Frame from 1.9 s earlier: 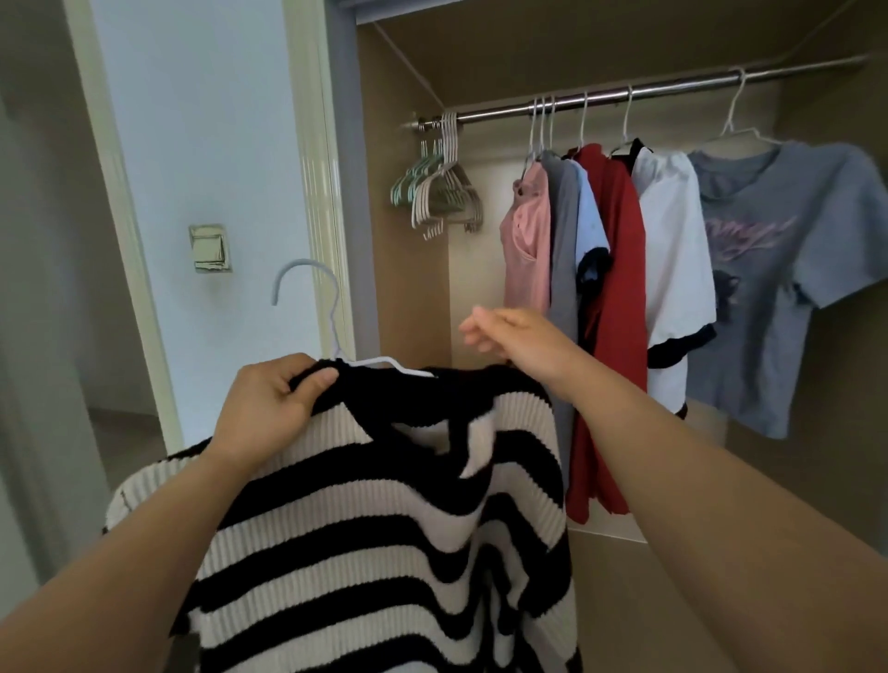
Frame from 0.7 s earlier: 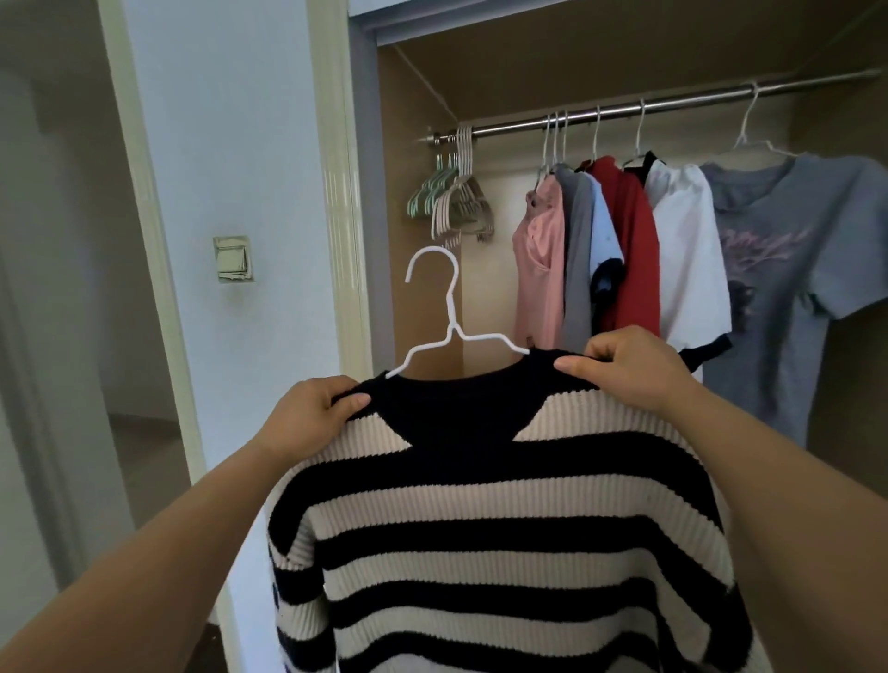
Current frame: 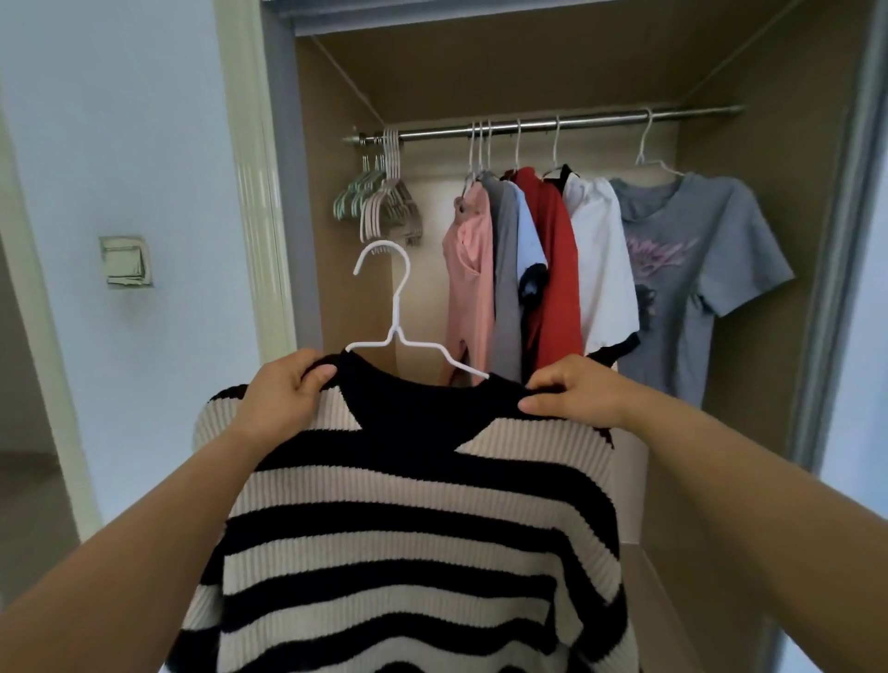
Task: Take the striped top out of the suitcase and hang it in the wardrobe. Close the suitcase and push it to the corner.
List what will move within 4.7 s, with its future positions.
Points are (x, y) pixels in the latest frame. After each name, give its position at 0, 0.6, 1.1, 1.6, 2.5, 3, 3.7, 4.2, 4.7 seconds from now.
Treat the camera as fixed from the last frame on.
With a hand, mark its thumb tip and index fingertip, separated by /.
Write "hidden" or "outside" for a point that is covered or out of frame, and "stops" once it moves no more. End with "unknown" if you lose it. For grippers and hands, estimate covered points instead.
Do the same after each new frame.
black and white striped sweater: (409, 525) (483, 507) (458, 431) (441, 341) (442, 313) (456, 351) (456, 351) hidden hidden
white clothes hanger: (397, 330) (404, 329) (448, 271) (449, 196) (428, 182) (432, 155) hidden hidden hidden
left hand: (328, 364)/(335, 372) (430, 363)/(444, 356) (446, 291)/(444, 298) (421, 217)/(424, 196) (389, 206)/(390, 196) (402, 206)/(395, 173) (276, 479)/(258, 467) outside unknown
right hand: (514, 402)/(520, 412) (477, 404)/(473, 409) (454, 328)/(441, 327) (448, 238)/(446, 217) (436, 207)/(438, 203) (413, 176)/(409, 167) (312, 463)/(302, 480) outside outside

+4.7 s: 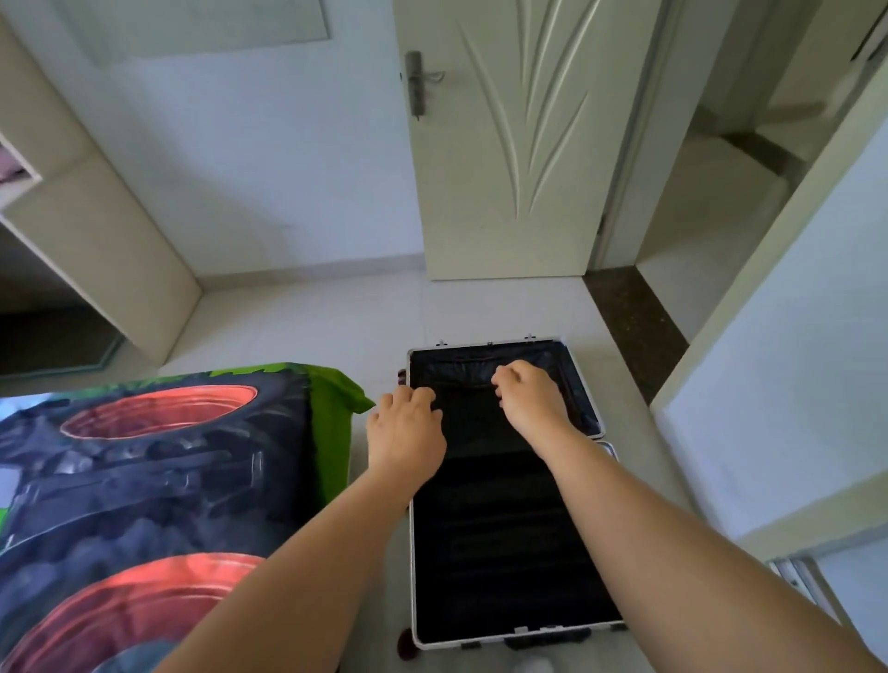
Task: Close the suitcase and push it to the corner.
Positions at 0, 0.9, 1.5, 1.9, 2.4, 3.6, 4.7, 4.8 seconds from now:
silver hard-shell suitcase: (506, 493) (506, 493) (506, 493) (499, 419) (499, 389) (508, 389) (519, 478) (519, 491)
left hand: (434, 404)/(430, 388) (422, 392)/(420, 385) (411, 394)/(409, 383) (411, 397)/(408, 392) (409, 385)/(402, 368) (401, 414)/(403, 407) (441, 462)/(446, 445) (456, 476)/(459, 455)
right hand: (502, 364)/(494, 383) (443, 372)/(440, 379) (414, 377)/(414, 382) (402, 378)/(404, 379) (405, 356)/(406, 350) (427, 378)/(424, 374) (504, 444)/(496, 441) (505, 465)/(498, 459)

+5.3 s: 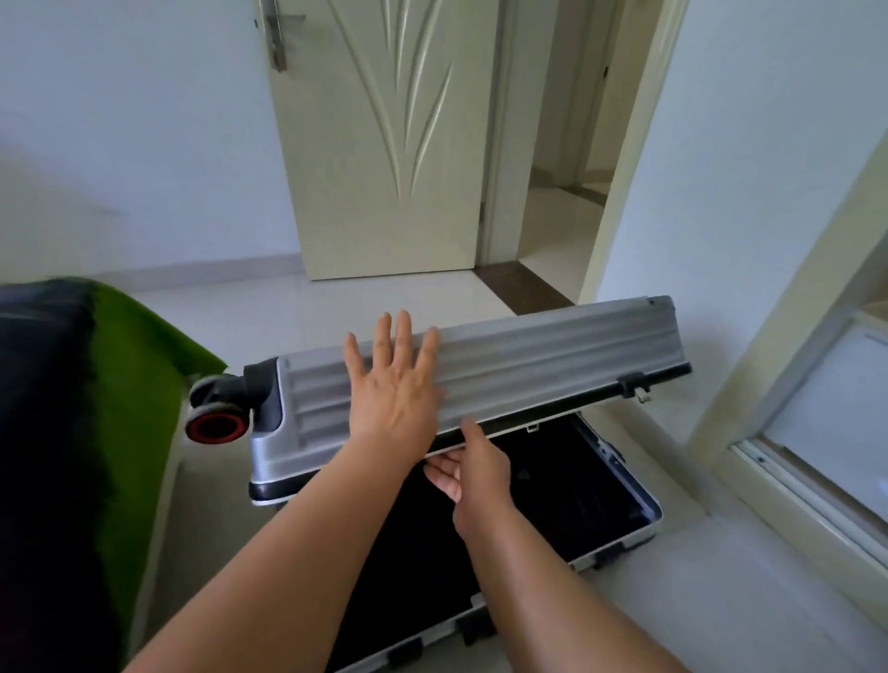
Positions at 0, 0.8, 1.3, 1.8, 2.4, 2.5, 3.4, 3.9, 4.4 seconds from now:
silver hard-shell suitcase: (465, 458) (488, 505) (492, 503) (485, 493) stops
left hand: (438, 375)/(430, 318) (463, 572)/(454, 541) (547, 550)/(538, 520) (618, 503)/(621, 463) (609, 521)/(607, 485) (605, 522)/(605, 484) (597, 531)/(601, 491) stops
right hand: (454, 423)/(437, 430) (478, 597)/(464, 628) (512, 602)/(512, 624) (624, 562)/(616, 562) (612, 562)/(615, 566) stops

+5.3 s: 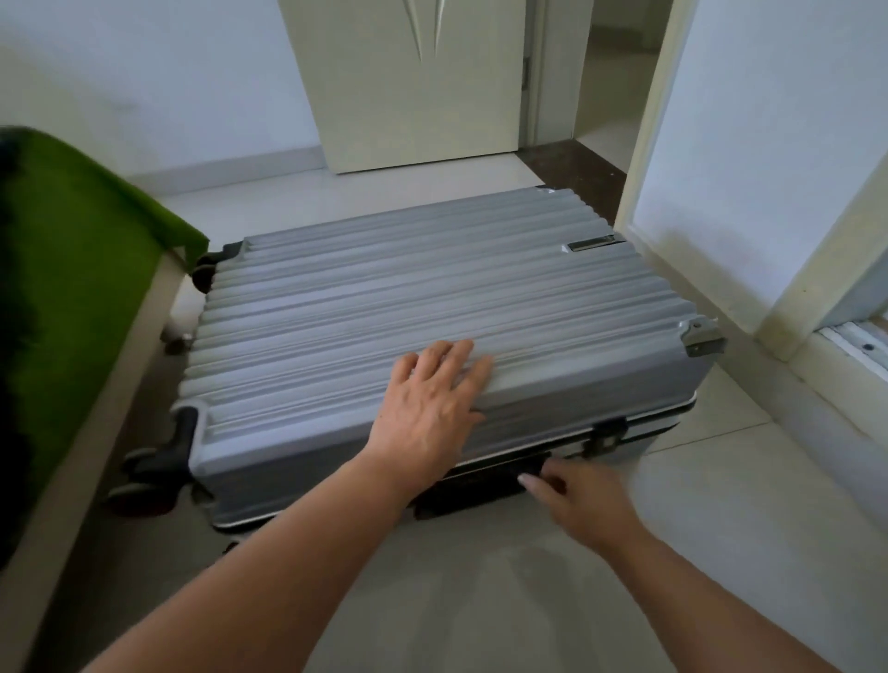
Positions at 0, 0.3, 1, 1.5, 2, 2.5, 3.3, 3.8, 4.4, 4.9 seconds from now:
silver hard-shell suitcase: (437, 347) (437, 347) (437, 347) (437, 347) (437, 347) (437, 347) (437, 347) (437, 347) (498, 289) (447, 156)
left hand: (469, 424)/(474, 366) (335, 449)/(346, 405) (314, 455)/(337, 412) (331, 444)/(335, 413) (557, 350)/(548, 344) (574, 341)/(559, 348) (628, 221)/(608, 211) (634, 222)/(614, 206) (634, 231)/(598, 208) (614, 117)/(533, 61)
right hand: (520, 474)/(553, 499) (351, 534)/(364, 515) (331, 537)/(362, 543) (354, 517)/(382, 518) (570, 411)/(596, 445) (612, 271)/(618, 242) (646, 274)/(645, 274) (594, 317)/(592, 338) (633, 314)/(635, 313) (632, 182)/(628, 174)

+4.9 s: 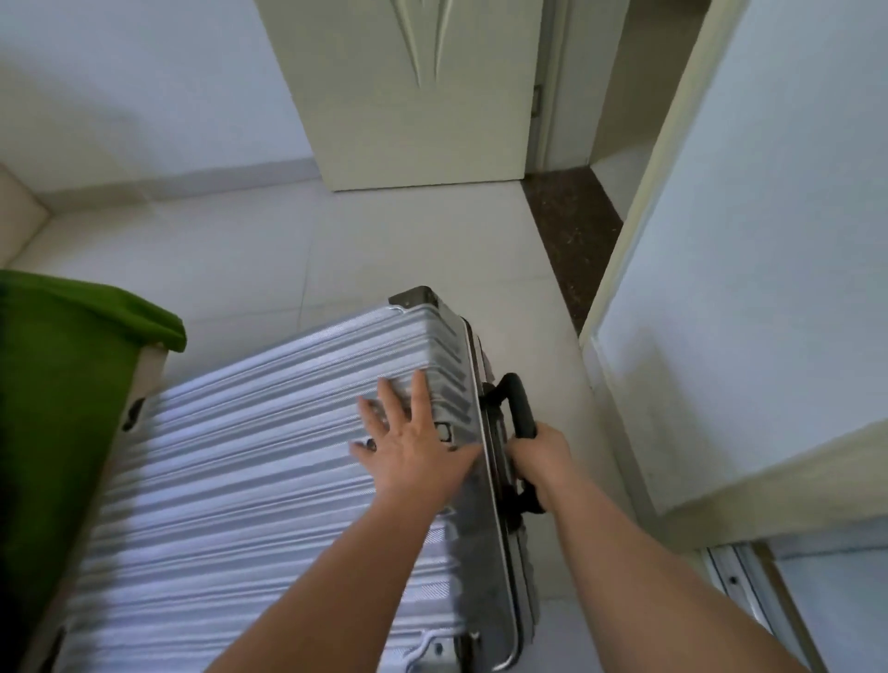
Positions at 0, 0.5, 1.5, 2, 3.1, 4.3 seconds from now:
silver hard-shell suitcase: (305, 500) (146, 435) (18, 410) (28, 330) (154, 138) outside
left hand: (479, 438)/(416, 361) (93, 372)/outside outside outside (95, 81)/(59, 82) outside
right hand: (513, 453)/(508, 447) (216, 315)/(232, 310) (8, 269)/(52, 273) (85, 266)/(146, 212) (116, 45)/(133, 31) outside

